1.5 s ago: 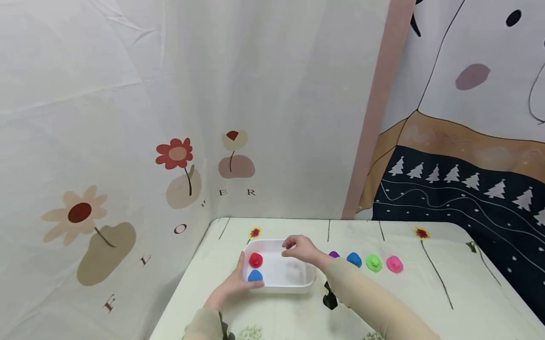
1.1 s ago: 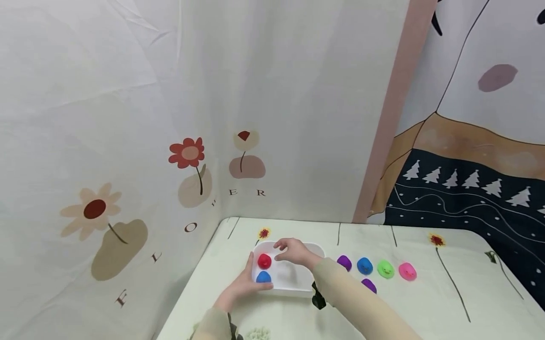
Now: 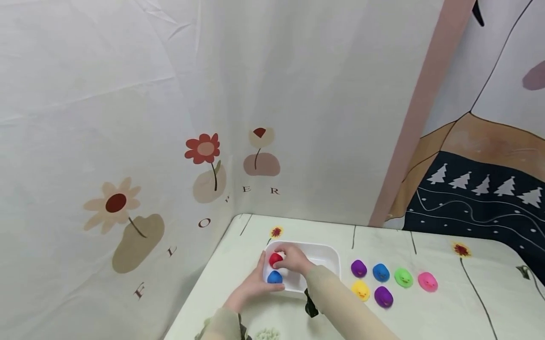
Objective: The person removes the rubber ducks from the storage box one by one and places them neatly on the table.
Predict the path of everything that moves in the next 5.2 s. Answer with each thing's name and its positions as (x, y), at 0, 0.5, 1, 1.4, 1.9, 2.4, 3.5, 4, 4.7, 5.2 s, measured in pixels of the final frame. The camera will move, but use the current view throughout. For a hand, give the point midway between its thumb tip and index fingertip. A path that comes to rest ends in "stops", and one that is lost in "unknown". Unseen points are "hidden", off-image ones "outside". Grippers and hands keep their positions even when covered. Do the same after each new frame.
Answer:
red rubber duck: (275, 260) (276, 260) (279, 260) (285, 257) (290, 258) (297, 262) (324, 262) (345, 263) (374, 273) (390, 282)
right hand: (266, 261) (266, 262) (269, 262) (274, 258) (280, 260) (289, 264) (316, 262) (337, 263) (365, 272) (381, 281)

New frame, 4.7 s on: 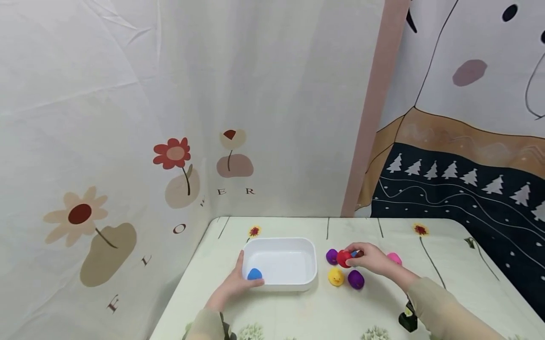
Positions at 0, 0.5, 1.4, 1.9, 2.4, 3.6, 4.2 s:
red rubber duck: (344, 258) (359, 264) (374, 275) (374, 278) stops
right hand: (337, 259) (352, 265) (368, 276) (369, 281) (371, 282) (321, 256) (278, 255)

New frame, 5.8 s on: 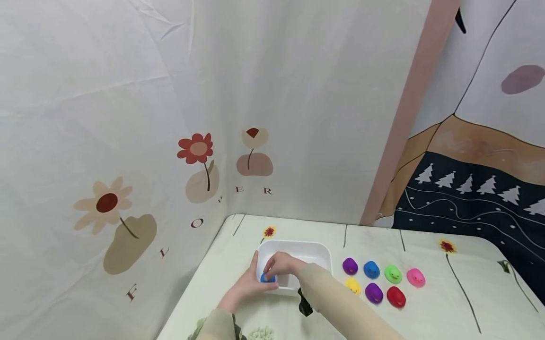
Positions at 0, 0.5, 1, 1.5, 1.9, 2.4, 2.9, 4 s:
blue rubber duck: (267, 278) (267, 277) (270, 273) (280, 264) (286, 266) (292, 265) (305, 257) (336, 248)
right hand: (257, 278) (258, 280) (261, 273) (271, 263) (278, 266) (285, 265) (297, 257) (330, 247)

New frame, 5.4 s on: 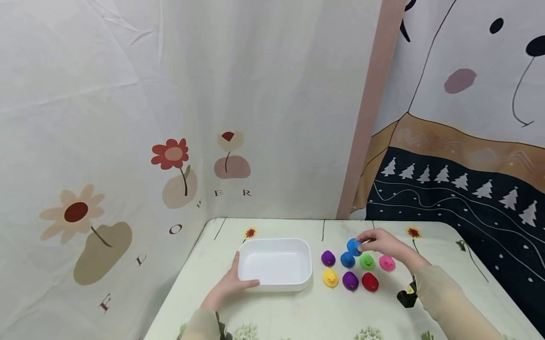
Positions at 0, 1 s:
blue rubber duck: (354, 246) (387, 270)
right hand: (349, 246) (383, 268)

